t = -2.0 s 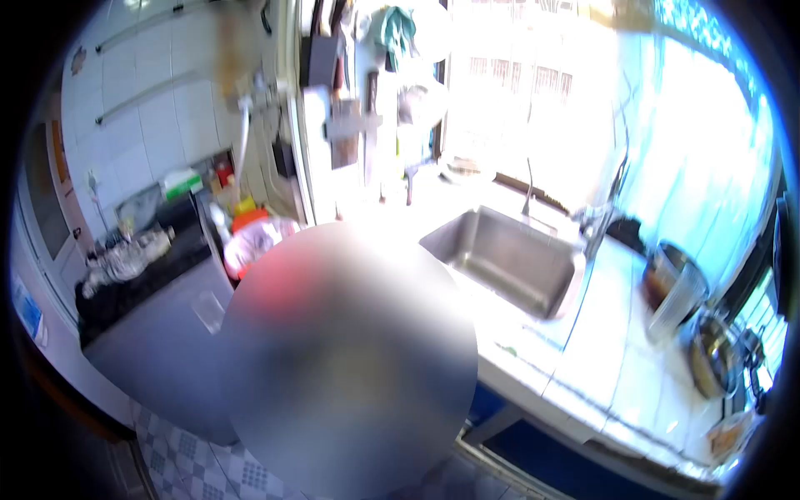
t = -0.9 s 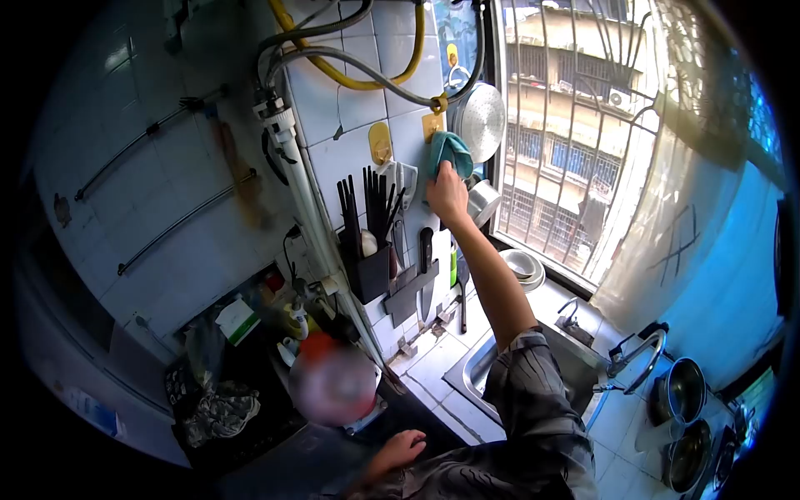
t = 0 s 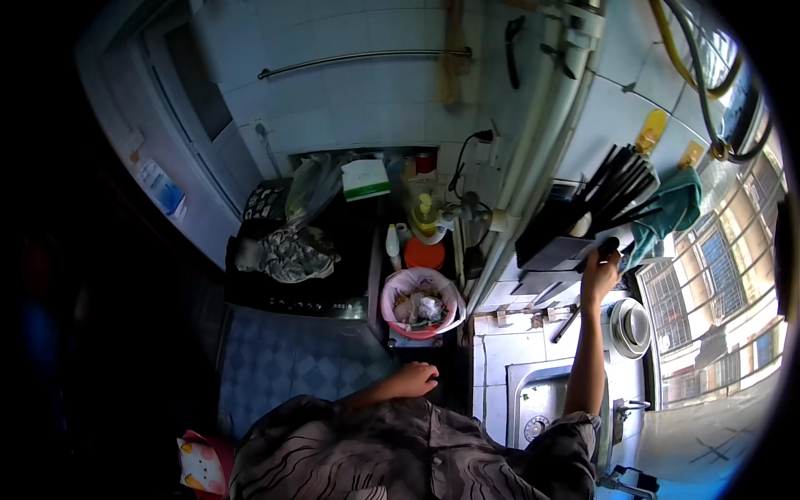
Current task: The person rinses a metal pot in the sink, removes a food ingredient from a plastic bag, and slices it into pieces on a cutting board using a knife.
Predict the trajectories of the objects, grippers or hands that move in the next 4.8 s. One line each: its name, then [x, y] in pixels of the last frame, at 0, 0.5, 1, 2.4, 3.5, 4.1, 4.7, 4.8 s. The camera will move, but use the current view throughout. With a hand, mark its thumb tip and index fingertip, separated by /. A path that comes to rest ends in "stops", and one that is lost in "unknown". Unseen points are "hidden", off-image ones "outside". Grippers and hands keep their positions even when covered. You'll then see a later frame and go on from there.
large black-handled kitchen knife: [569, 280] [583, 280] [598, 269] outside outside outside outside outside
left hand: [436, 385]/[435, 376] [401, 367]/[400, 360] [414, 364]/[414, 354] outside outside unknown
right hand: [597, 249]/[609, 250] [614, 247]/[621, 246] [614, 232]/[625, 228] outside outside outside outside outside

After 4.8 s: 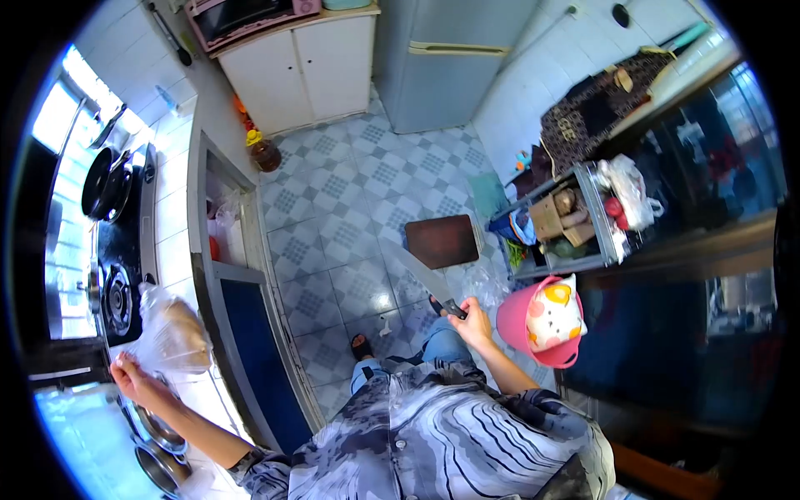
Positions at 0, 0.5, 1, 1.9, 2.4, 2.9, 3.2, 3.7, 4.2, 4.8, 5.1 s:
large black-handled kitchen knife: [429, 281] [470, 238] [454, 237] hidden hidden hidden hidden hidden hidden hidden hidden
clear plastic bag of food: [172, 337] [385, 308] [419, 298] [327, 430] outside outside outside outside outside outside outside
wide steel pot with two loop handles: [158, 422] [158, 422] [158, 422] [158, 422] [158, 422] [159, 415] [164, 413] [192, 443] outside outside outside
left hand: [122, 358]/[126, 357] [359, 305]/[366, 313] [422, 304]/[425, 305] [327, 455]/[332, 452] outside outside outside outside outside outside outside
right hand: [450, 317]/[465, 305] [478, 267]/[483, 259] [449, 265]/[457, 257] [338, 335]/[340, 336] [209, 426]/[210, 420] [181, 401]/[184, 401] [189, 399]/[188, 393] [227, 427]/[225, 423] [278, 493]/[276, 490] outside outside

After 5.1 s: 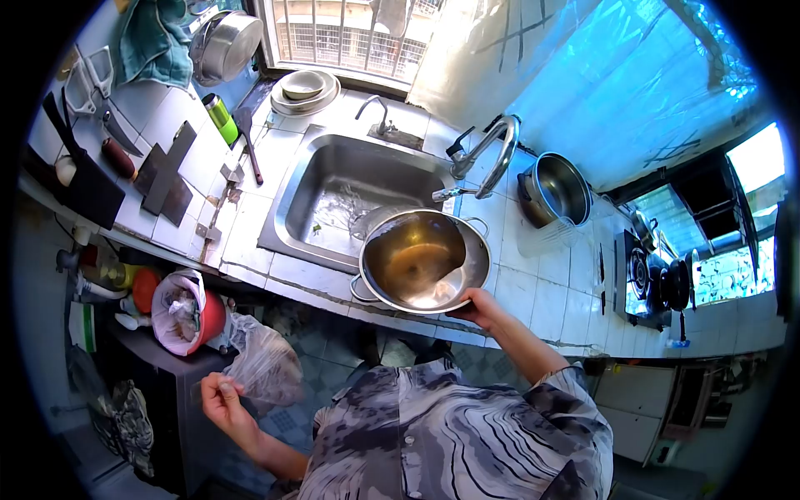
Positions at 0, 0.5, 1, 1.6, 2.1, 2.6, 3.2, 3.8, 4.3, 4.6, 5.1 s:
clear plastic bag of food: [264, 364] [267, 343] [267, 355] [263, 358] [269, 363] [271, 359] [325, 382] [455, 447] [481, 447] [507, 453] [542, 464]
wide steel pot with two loop handles: [422, 261] [423, 252] [432, 218] [384, 206] [370, 188] [339, 197] [363, 224] [549, 379] [571, 437] [551, 455] [525, 453]
left hand: [223, 379]/[229, 384] [226, 364]/[232, 369] [227, 375]/[233, 380] [224, 379]/[231, 385] [232, 387]/[240, 394] [237, 381]/[244, 388] [303, 411]/[306, 416] [475, 482]/[464, 482] [508, 468]/[500, 470] [529, 476]/[525, 479] [570, 466]/[565, 468]
right hand: [458, 297]/[450, 294] [465, 270]/[458, 282] [466, 212]/[466, 224] [411, 214]/[407, 217] [392, 173]/[403, 165] [374, 198]/[372, 176] [430, 232]/[427, 202] [588, 386]/[613, 379] [556, 467]/[562, 463] [529, 474]/[528, 469] [514, 471]/[509, 468]

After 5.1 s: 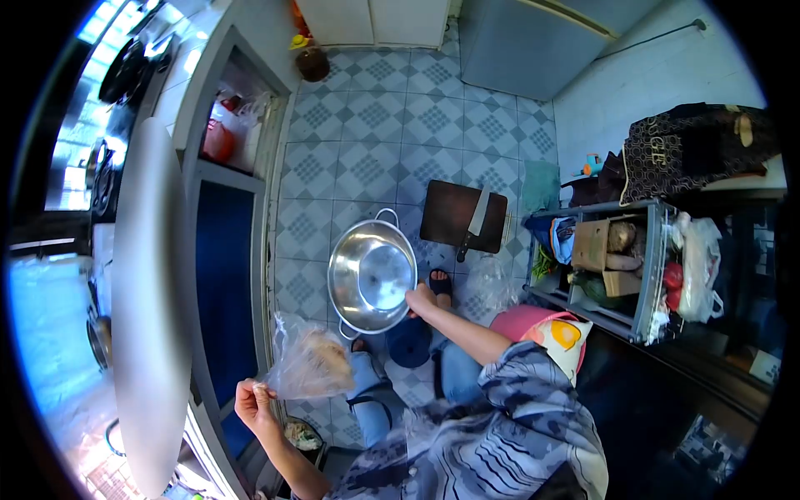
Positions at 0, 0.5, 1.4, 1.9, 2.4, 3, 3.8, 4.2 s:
clear plastic bag of food: [309, 360] [372, 209] [390, 218] [391, 230] [388, 224] stops
wide steel pot with two loop handles: [372, 275] [384, 249] [382, 231] stops
left hand: [258, 382]/[263, 391] [360, 219]/[362, 225] [384, 237]/[385, 234] [389, 248]/[386, 242] [430, 253]/[426, 247] [464, 221]/[457, 214] [449, 219]/[440, 219] [394, 227]/[392, 226]
right hand: [409, 295]/[410, 292] [407, 261]/[409, 259] [418, 261]/[424, 258] [444, 259]/[444, 251] [443, 246]/[446, 239] [457, 209]/[460, 209] [467, 213]/[472, 210] [467, 254]/[473, 252]

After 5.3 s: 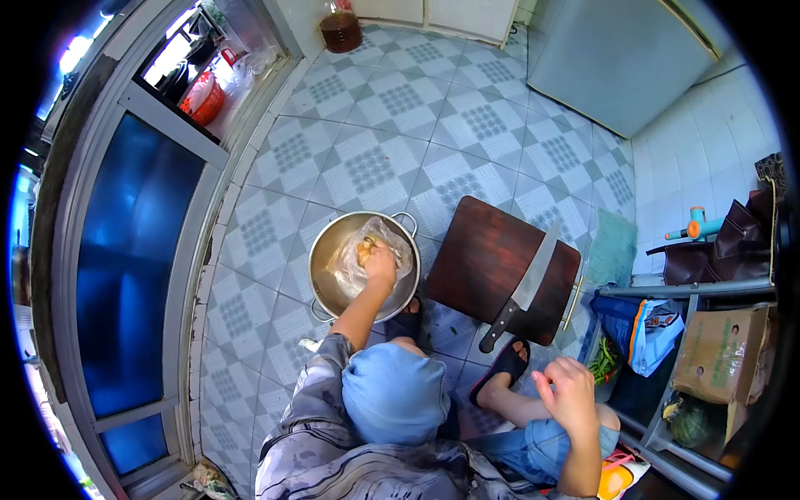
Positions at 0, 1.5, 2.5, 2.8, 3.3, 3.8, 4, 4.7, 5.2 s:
large black-handled kitchen knife: [525, 290] [525, 290] [570, 291] [574, 295] [588, 261] [554, 274] [550, 274] [544, 259] [544, 254]
long yellowish strip of food: [368, 250] [465, 273] [515, 274] [514, 276] [514, 271] [495, 285] [479, 293] stops
left hand: [385, 252]/[381, 247] [468, 262]/[476, 251] [481, 291]/[484, 276] [512, 306]/[514, 276] [511, 285]/[526, 260] [506, 296]/[517, 278] [519, 293]/[532, 273] [528, 290]/[539, 274] [528, 291]/[537, 273]
right hand: [537, 377]/[551, 382] [524, 379]/[534, 375] [552, 311]/[561, 313] [556, 308]/[555, 314] [564, 288]/[568, 289] [543, 307]/[555, 298] [538, 313]/[553, 301] [536, 298]/[550, 285] [537, 294]/[549, 281]

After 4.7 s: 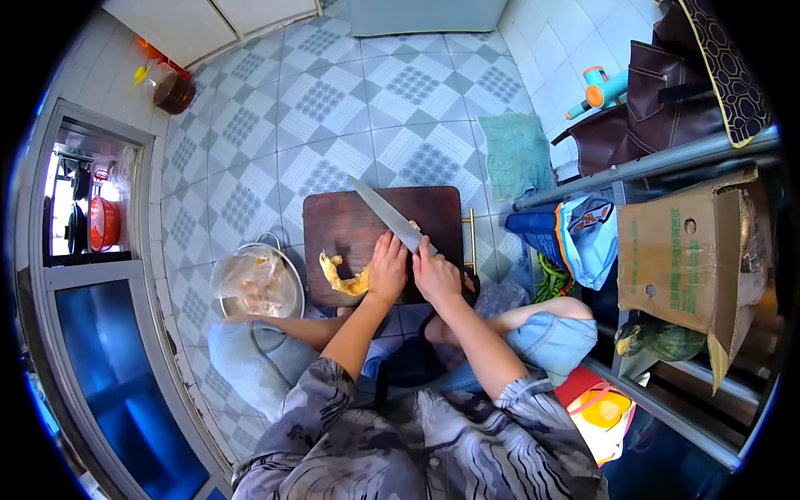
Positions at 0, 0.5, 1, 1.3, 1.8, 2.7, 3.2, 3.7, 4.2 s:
large black-handled kitchen knife: [396, 224] [394, 218] [396, 218] [411, 230] [414, 227] [407, 235] [412, 239] [411, 235] [420, 243]
right hand: [417, 262]/[429, 240] [415, 257]/[427, 236] [416, 253]/[427, 235] [425, 265]/[438, 246] [430, 266]/[439, 247] [423, 271]/[435, 249] [427, 275]/[439, 253] [426, 275]/[440, 252] [431, 279]/[444, 259]

